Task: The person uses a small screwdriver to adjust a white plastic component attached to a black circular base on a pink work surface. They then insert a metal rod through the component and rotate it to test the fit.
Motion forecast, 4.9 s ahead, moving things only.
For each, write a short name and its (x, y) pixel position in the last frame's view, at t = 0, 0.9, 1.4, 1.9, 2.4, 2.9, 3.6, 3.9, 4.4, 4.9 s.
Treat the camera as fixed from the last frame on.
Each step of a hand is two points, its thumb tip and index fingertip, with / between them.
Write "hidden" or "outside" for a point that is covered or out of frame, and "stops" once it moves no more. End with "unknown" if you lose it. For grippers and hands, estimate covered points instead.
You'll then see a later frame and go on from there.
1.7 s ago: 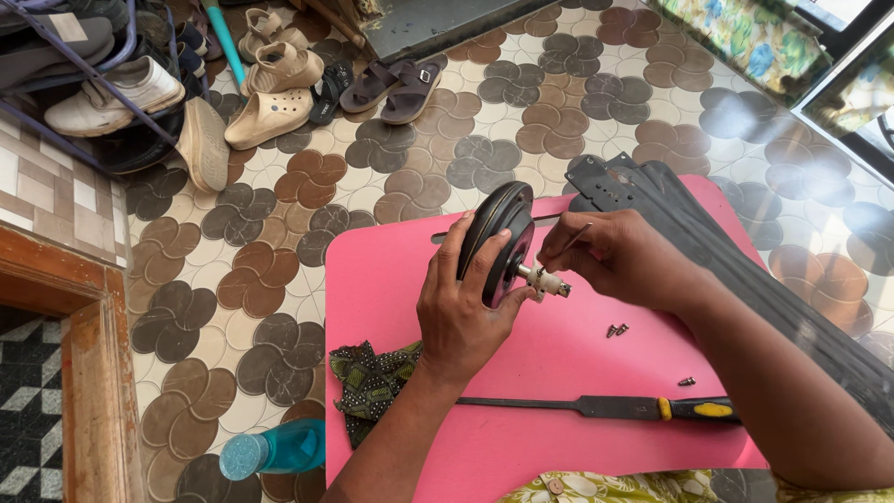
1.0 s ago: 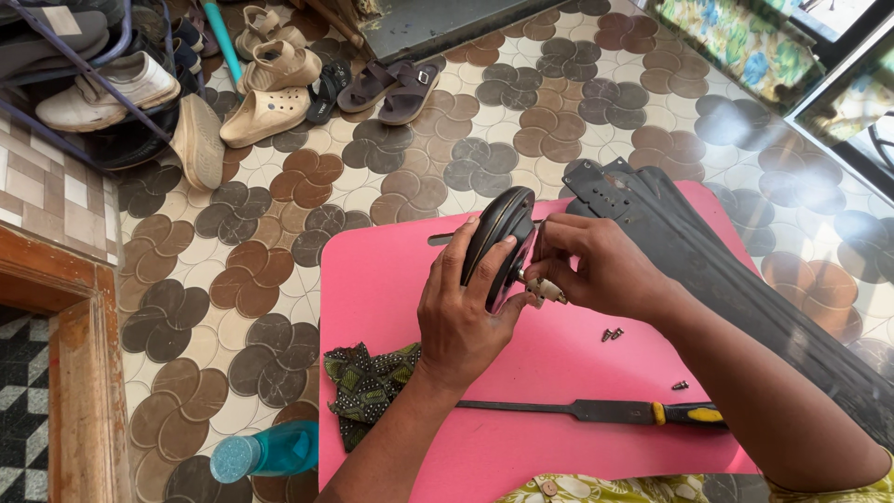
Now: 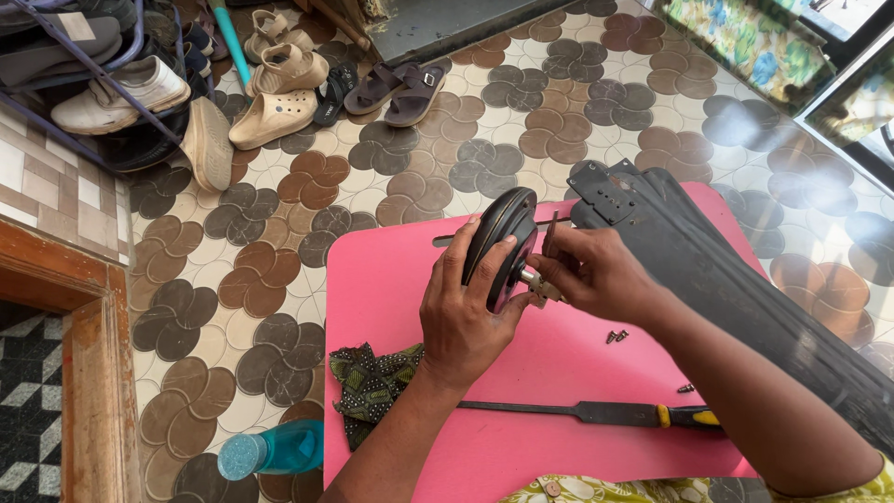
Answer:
small thin metal screwdriver: (548, 240) (571, 232) (561, 237) (554, 243) (556, 248) (572, 244) (554, 239) (553, 237) (550, 241) (547, 246)
right hand: (533, 268)/(550, 268) (538, 260)/(560, 257) (556, 265)/(551, 262) (537, 268)/(549, 264) (550, 270)/(547, 266) (534, 261)/(561, 265) (553, 249)/(546, 242) (558, 234)/(550, 231) (555, 238)/(557, 240) (533, 247)/(542, 238)

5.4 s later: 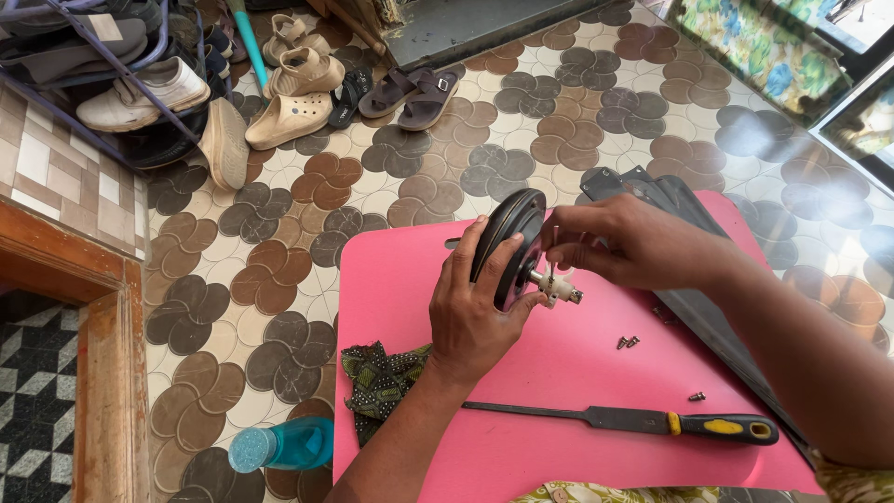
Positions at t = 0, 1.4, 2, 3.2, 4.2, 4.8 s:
small thin metal screwdriver: (553, 253) (575, 245) (549, 228) (552, 232) (554, 254) (558, 241)
left hand: (542, 301)/(516, 234) (537, 286)/(501, 216) (540, 292)/(497, 219) (541, 296)/(503, 225) (539, 293)/(513, 224) (546, 295)/(516, 225)
right hand: (559, 259)/(548, 250) (572, 243)/(582, 244) (552, 209)/(551, 209) (558, 215)/(553, 214) (543, 222)/(560, 225) (566, 234)/(563, 223)

